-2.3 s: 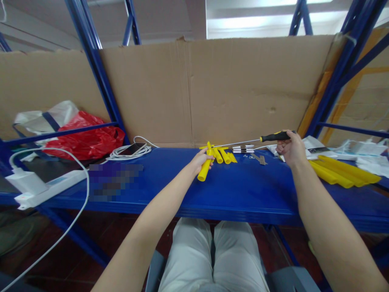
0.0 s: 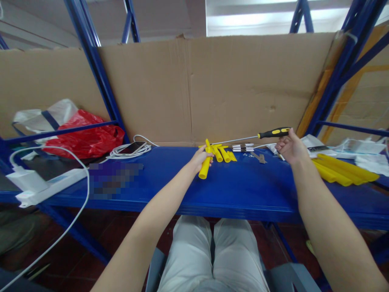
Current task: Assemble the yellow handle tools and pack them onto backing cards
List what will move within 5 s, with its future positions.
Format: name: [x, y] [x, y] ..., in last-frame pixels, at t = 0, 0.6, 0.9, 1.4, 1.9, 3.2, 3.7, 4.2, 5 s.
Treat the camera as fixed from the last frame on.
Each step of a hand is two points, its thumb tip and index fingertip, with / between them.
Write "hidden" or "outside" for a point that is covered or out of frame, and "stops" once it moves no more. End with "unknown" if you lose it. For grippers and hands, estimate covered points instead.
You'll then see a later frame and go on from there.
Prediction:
right hand: [289, 125]/[287, 133] [292, 125]/[285, 130] [294, 128]/[284, 130] [285, 129]/[287, 135] [286, 127]/[284, 135] [287, 130]/[289, 135] [285, 126]/[288, 138] [287, 128]/[283, 131] [283, 131]/[284, 136]

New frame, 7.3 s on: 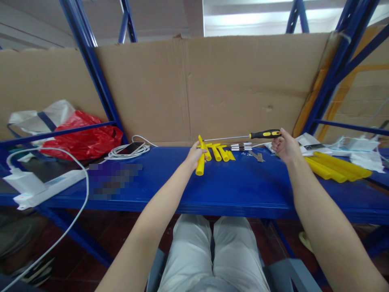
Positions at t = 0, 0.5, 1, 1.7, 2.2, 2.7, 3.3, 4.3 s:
black and yellow screwdriver: [248, 136] [247, 136] [248, 135] [250, 138] [251, 138] [252, 139] [253, 144] [242, 151]
right hand: [278, 124]/[282, 136] [278, 124]/[279, 133] [278, 124]/[280, 135] [280, 123]/[280, 137] [280, 125]/[280, 138] [280, 129]/[279, 138] [279, 130]/[280, 138] [262, 138]/[263, 143]

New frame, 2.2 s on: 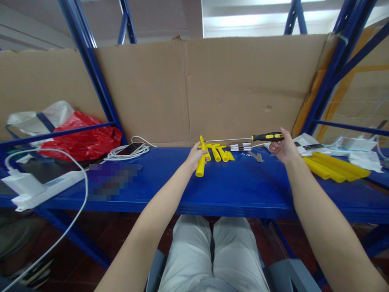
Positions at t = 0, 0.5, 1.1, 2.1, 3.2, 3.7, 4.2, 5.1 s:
black and yellow screwdriver: [250, 139] [252, 139] [252, 144] [241, 151] [225, 163] stops
yellow T-shaped tool handle: [202, 160] [202, 160] [202, 160] [203, 161] [209, 163] stops
left hand: [207, 152]/[203, 141] [208, 152]/[203, 141] [207, 151]/[201, 139] [208, 152]/[204, 143] [214, 159]/[208, 146] unknown
right hand: [279, 125]/[278, 138] [279, 129]/[278, 138] [278, 130]/[278, 138] [261, 138]/[262, 143] [245, 169]/[246, 160] [244, 167]/[245, 160] [243, 165]/[244, 161] [264, 160]/[261, 161]

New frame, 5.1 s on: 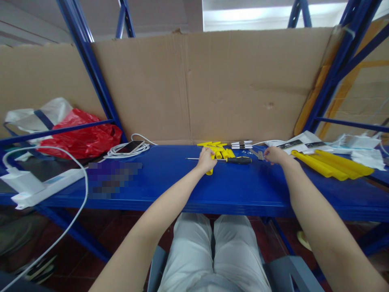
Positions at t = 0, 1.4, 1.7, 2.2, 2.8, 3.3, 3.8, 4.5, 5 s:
yellow T-shaped tool handle: [211, 163] [212, 163] [211, 162] [211, 162] [206, 153] [194, 149] [201, 148] [211, 149] [223, 159]
black and white backing card: [243, 144] [242, 134] [246, 127] [243, 131] [230, 138] [224, 143] [216, 148] [216, 145] [215, 144]
left hand: [213, 160]/[215, 155] [213, 156]/[215, 153] [210, 153]/[210, 149] [215, 157]/[208, 153] [209, 149]/[210, 147] [190, 142]/[192, 144] [199, 143]/[200, 142] [203, 143]/[206, 143] [212, 141]/[215, 142]
right hand: [265, 158]/[262, 159] [248, 134]/[254, 133] [252, 127]/[261, 126] [250, 130]/[259, 127] [233, 141]/[239, 138] [226, 148]/[230, 144] [223, 151]/[226, 148] [226, 146]/[231, 147] [222, 146]/[231, 148]

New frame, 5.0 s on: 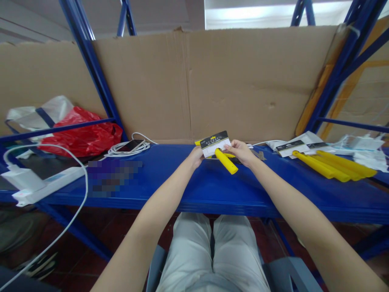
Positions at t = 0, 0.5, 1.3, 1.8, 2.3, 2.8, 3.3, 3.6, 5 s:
yellow T-shaped tool handle: [224, 159] [223, 166] [228, 163] [225, 166] [226, 165] [227, 165] [231, 166] [232, 164] [312, 162]
black and white backing card: [215, 144] [217, 140] [225, 141] [222, 145] [220, 145] [218, 144] [218, 143] [220, 141] [305, 142]
left hand: [213, 140]/[215, 142] [209, 139]/[214, 141] [218, 147]/[220, 144] [215, 148]/[219, 142] [213, 148]/[216, 142] stops
right hand: [223, 146]/[231, 147] [225, 143]/[232, 146] [231, 143]/[239, 142] [228, 148]/[233, 143] [227, 146]/[232, 142] [216, 158]/[222, 147] [221, 159]/[217, 152] [224, 157]/[216, 150] [311, 153]/[303, 152]

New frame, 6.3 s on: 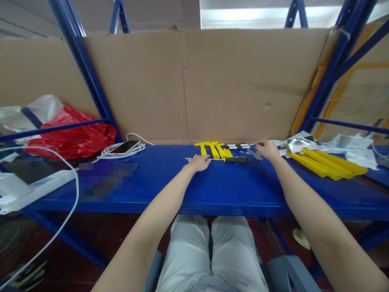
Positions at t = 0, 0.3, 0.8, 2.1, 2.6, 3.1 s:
yellow T-shaped tool handle: [203, 150] [201, 149] [200, 145] [229, 144] [225, 148] [219, 151]
left hand: [210, 159]/[209, 156] [206, 157]/[206, 155] [196, 146]/[198, 144] [215, 150]/[221, 143] [210, 159]/[216, 150] [214, 159]/[220, 151]
right hand: [256, 146]/[253, 145] [258, 146]/[256, 146] [256, 146]/[252, 146] [245, 143]/[242, 141] [237, 147]/[234, 145] [229, 152]/[225, 148]

